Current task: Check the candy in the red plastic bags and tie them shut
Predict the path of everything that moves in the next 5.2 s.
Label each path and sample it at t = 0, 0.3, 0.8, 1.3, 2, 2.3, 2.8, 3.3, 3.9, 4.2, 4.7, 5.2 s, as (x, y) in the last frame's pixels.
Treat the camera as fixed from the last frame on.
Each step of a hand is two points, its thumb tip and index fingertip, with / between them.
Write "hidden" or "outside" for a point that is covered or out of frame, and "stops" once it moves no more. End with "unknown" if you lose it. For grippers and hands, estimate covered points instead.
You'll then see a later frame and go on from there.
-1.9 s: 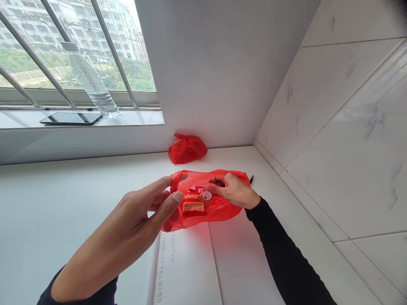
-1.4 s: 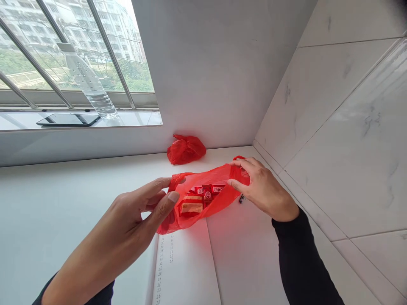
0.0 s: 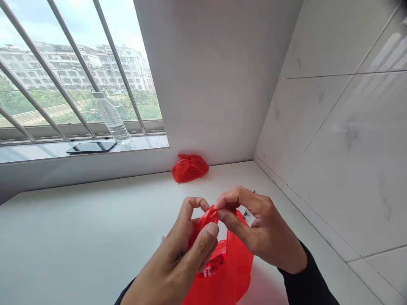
red plastic bag of candy: (219, 263) (209, 253) (218, 251) (212, 252) (203, 247) (198, 251) (202, 247) (202, 244) stops
left hand: (214, 219)/(211, 213) (202, 199)/(206, 212) (232, 246)/(226, 240) (219, 213)/(214, 232) (213, 213)/(203, 213) (206, 215)/(205, 216) (200, 209)/(199, 204) (198, 205)/(200, 202) (192, 205)/(184, 210) (192, 206)/(187, 207) (188, 206)/(191, 209) (194, 208)/(193, 213)
right hand: (220, 212)/(217, 213) (233, 196)/(227, 181) (216, 214)/(201, 198) (214, 201)/(207, 195) (216, 198)/(206, 199) (208, 200)/(198, 193) (204, 210)/(204, 215) (207, 198)/(198, 201) (204, 206)/(197, 219) (203, 206)/(205, 218) (209, 197)/(211, 205) (212, 195)/(223, 206)

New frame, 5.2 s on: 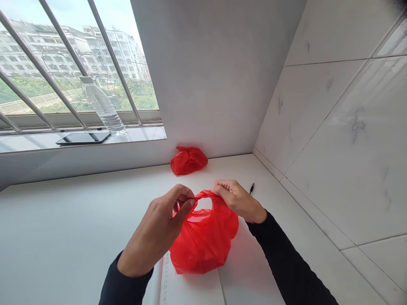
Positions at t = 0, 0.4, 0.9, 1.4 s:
left hand: (193, 201)/(192, 206) (196, 206)/(195, 205) (190, 207)/(189, 210) (185, 204)/(184, 210)
right hand: (212, 188)/(223, 199) (210, 188)/(220, 200) (209, 189)/(213, 199) (209, 190)/(210, 197)

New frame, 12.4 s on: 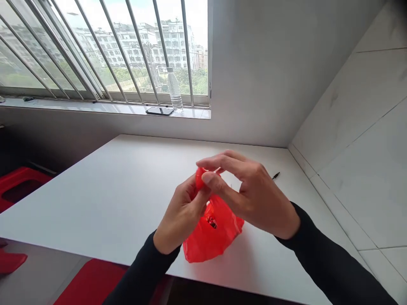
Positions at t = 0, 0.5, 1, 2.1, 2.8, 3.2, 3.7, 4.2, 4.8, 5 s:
red plastic bag of candy: (212, 229) (202, 226) (214, 234) (135, 199) stops
black and clear pen: (275, 176) (275, 176) (275, 176) (267, 184) (244, 197) (229, 216) (235, 210) stops
white paper notepad: hidden hidden hidden (207, 208) (218, 212) stops
left hand: (219, 185)/(213, 200) (199, 183)/(207, 188) (187, 218)/(204, 212) (151, 216)/(130, 203) (201, 235)/(201, 217) (201, 231)/(201, 217) stops
right hand: (207, 182)/(196, 169) (214, 199)/(212, 202) (199, 203)/(190, 207) (259, 168)/(260, 169) (232, 192)/(237, 193) (217, 211)/(213, 201) (216, 210)/(214, 209) stops

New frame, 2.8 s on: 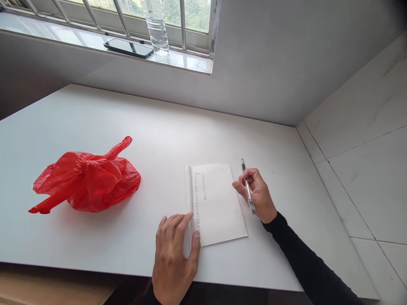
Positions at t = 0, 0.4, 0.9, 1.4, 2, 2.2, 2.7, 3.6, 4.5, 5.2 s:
black and clear pen: (248, 186) (231, 214) (238, 205) stops
right hand: (236, 182)/(241, 182) (214, 205)/(209, 192) (212, 203)/(209, 202) stops

